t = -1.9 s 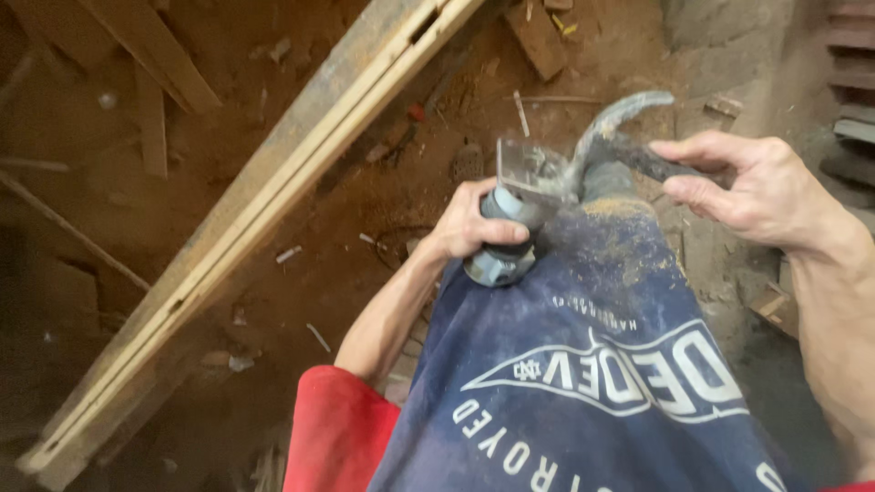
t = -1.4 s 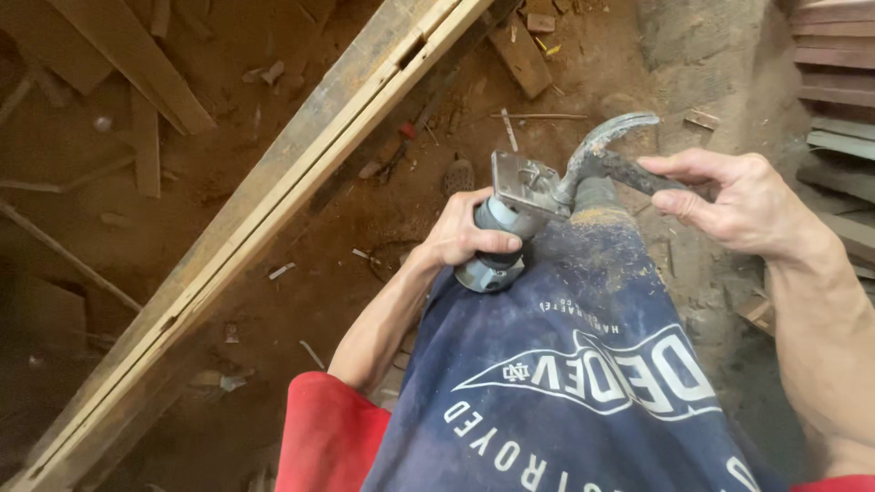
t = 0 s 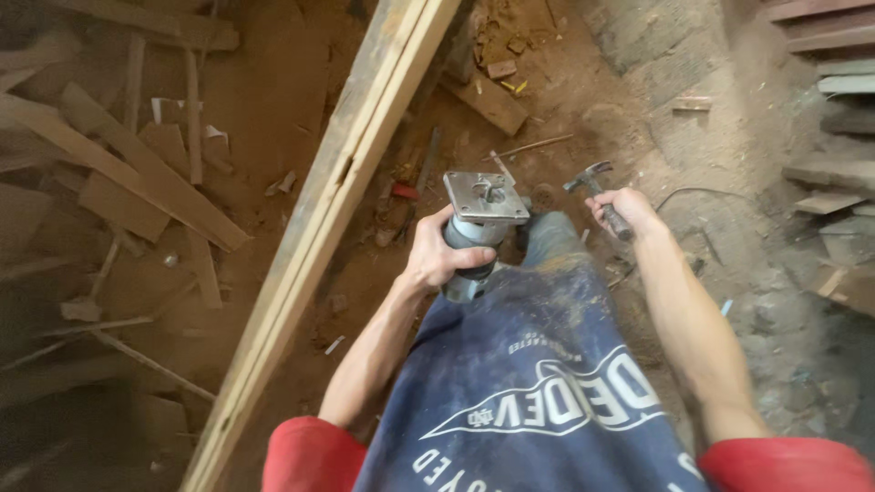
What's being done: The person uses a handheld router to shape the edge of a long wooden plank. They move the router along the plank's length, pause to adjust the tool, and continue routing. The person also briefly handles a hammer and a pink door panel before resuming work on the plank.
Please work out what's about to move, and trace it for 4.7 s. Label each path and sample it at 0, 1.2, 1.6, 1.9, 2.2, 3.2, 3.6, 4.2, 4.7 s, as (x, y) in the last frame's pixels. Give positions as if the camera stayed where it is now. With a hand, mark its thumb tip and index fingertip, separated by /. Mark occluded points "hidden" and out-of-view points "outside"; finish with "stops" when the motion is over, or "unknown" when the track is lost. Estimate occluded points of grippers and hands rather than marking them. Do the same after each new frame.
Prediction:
gray handheld router: (476, 235) (552, 195) (460, 239) (471, 224) (473, 211) (494, 179) (548, 127) (492, 150) (444, 182)
claw hammer: (603, 201) (572, 138) stops
long pale wooden plank: (312, 239) (312, 239) (312, 239) (312, 239) (312, 239) (312, 239) (355, 194) (366, 183) (381, 178)
left hand: (491, 257)/(484, 214) (525, 190)/(579, 123) (526, 166)/(514, 144) (570, 192)/(550, 158) (559, 185)/(542, 158) (526, 148)/(525, 132) (342, 253)/(320, 196) (354, 259)/(341, 215) (362, 208)/(344, 173)
right hand: (595, 194)/(587, 198) (587, 200)/(527, 186) (427, 263)/(452, 205) (419, 239)/(463, 190) (431, 218)/(479, 171) (455, 175)/(522, 132) (490, 132)/(532, 112) (437, 156)/(478, 138) (395, 181)/(434, 161)

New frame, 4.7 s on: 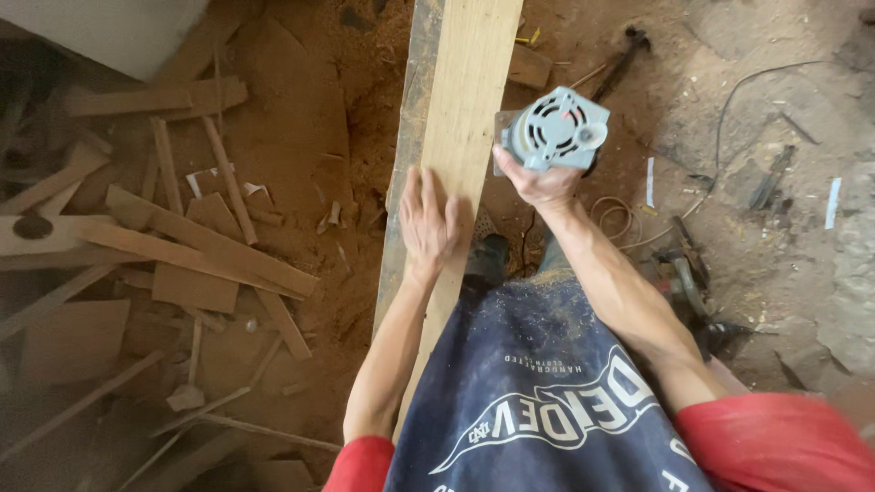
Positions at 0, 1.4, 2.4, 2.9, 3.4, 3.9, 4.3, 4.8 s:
gray handheld router: (556, 133) (482, 167) (494, 134) (498, 125) (500, 119) (510, 95) (516, 87) (525, 68)
long pale wooden plank: (458, 164) (454, 116) (457, 92) (455, 92) (463, 73) (474, 49) (481, 22) outside
left hand: (456, 199)/(425, 170) (461, 182)/(407, 149) (458, 161)/(408, 145) (458, 150)/(411, 147) (466, 150)/(416, 154) (487, 158)/(420, 147) (491, 158)/(417, 131) (493, 159)/(418, 131)
right hand: (497, 152)/(538, 113) (467, 150)/(494, 133) (479, 124)/(489, 110) (480, 113)/(499, 94) (476, 112)/(506, 84) (469, 103)/(509, 62) (475, 91)/(514, 54) (479, 71)/(517, 39)

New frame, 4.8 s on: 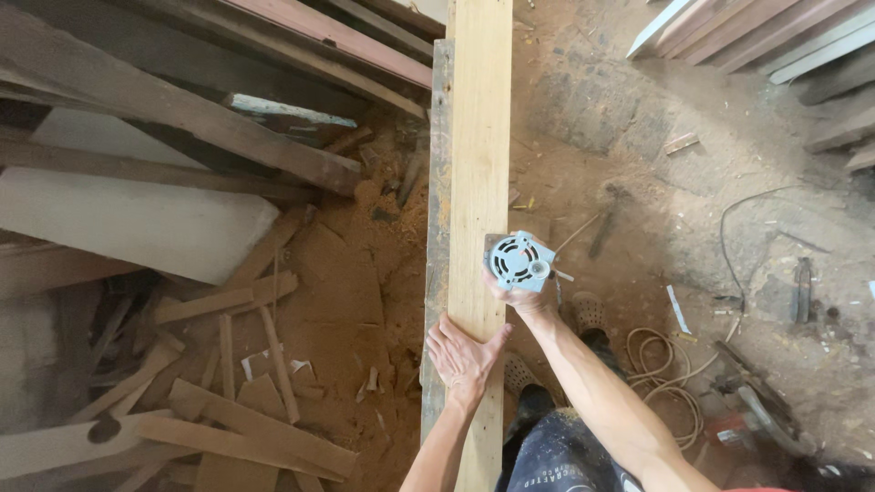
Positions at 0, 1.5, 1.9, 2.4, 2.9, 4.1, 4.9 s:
gray handheld router: (518, 261) (502, 222) (506, 206) (626, 220) (612, 250) (546, 299) (513, 259)
long pale wooden plank: (479, 219) (470, 190) (465, 205) (472, 301) (454, 346) (472, 319) (475, 242)
left hand: (508, 330)/(440, 314) (501, 294)/(433, 272) (505, 299)/(442, 261) (501, 372)/(456, 321) (471, 384)/(432, 317) (459, 321)/(438, 301) (452, 250)/(445, 235)
right hand: (482, 268)/(507, 242) (482, 224)/(509, 197) (486, 214)/(515, 186) (578, 237)/(624, 208) (568, 275)/(596, 244) (511, 319)/(526, 280) (477, 257)/(504, 233)

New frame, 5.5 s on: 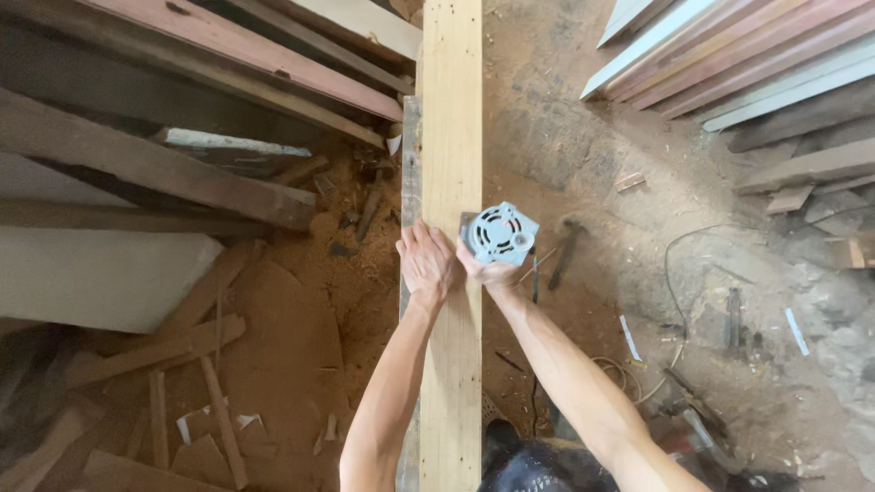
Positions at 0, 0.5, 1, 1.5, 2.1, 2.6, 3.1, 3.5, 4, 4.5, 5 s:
gray handheld router: (498, 235) (507, 160) (507, 91) (505, 33) outside (578, 178) (595, 274) (589, 322) (595, 365) (628, 449) outside
long pale wooden plank: (451, 260) (454, 218) (457, 210) (455, 204) (454, 200) (453, 252) (431, 353) (427, 363) (425, 401) (452, 402) outside
left hand: (440, 233)/(431, 230) (454, 228)/(423, 224) (458, 227)/(422, 222) (458, 229)/(421, 222) (451, 231)/(418, 227) (487, 286)/(443, 257) (445, 434)/(412, 378) (438, 423)/(404, 376) (438, 456)/(404, 399) (480, 477)/(463, 430) outside
right hand: (460, 243)/(488, 217) (466, 174)/(503, 143) (465, 110)/(490, 83) (464, 56)/(482, 38) (471, 14)/outside (541, 201)/(562, 176) (556, 305)/(578, 276) (546, 356)/(565, 326) (548, 391)/(572, 361) (573, 462)/(615, 426) outside

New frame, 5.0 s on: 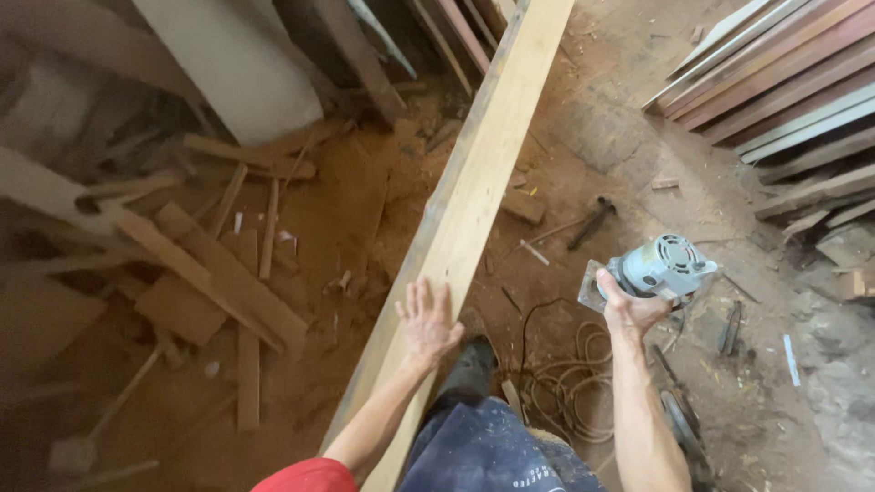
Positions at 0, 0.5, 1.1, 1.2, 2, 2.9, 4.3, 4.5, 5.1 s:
gray handheld router: (654, 269) (632, 385) (547, 476) outside outside outside outside outside outside
long pale wooden plank: (465, 232) (428, 318) (364, 475) outside outside outside (359, 450) (364, 435) (370, 409)
left hand: (458, 326)/(443, 284) (414, 442)/(392, 396) outside/(345, 480) outside outside/(322, 471) outside outside/(308, 484) outside/(307, 489) outside/(299, 491)
right hand: (606, 270)/(647, 255) (583, 383)/(618, 369) (509, 474)/(544, 457) outside/(518, 489) outside outside outside outside outside

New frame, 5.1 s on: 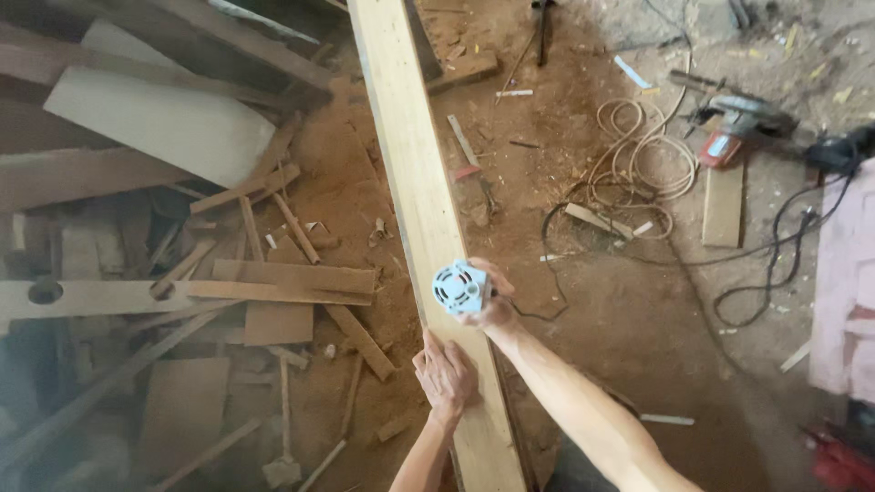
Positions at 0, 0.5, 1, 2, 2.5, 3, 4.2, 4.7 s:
gray handheld router: (461, 290) (448, 244) (437, 203) (416, 122) (412, 118) (409, 80) (404, 35) (417, 22)
long pale wooden plank: (431, 232) (424, 211) (419, 191) (407, 145) (396, 108) (405, 129) (381, 40) (381, 35)
left hand: (453, 345)/(425, 330) (464, 345)/(421, 328) (485, 336)/(429, 308) (483, 325)/(428, 302) (451, 204)/(402, 183) (452, 202)/(405, 182) (424, 103)/(381, 85) (423, 97)/(382, 79)
right hand: (447, 300)/(460, 271) (439, 250)/(448, 228) (427, 214)/(434, 191) (408, 136)/(414, 111) (405, 127)/(411, 103) (395, 94)/(401, 68) (387, 51)/(394, 27) (392, 42)/(399, 28)

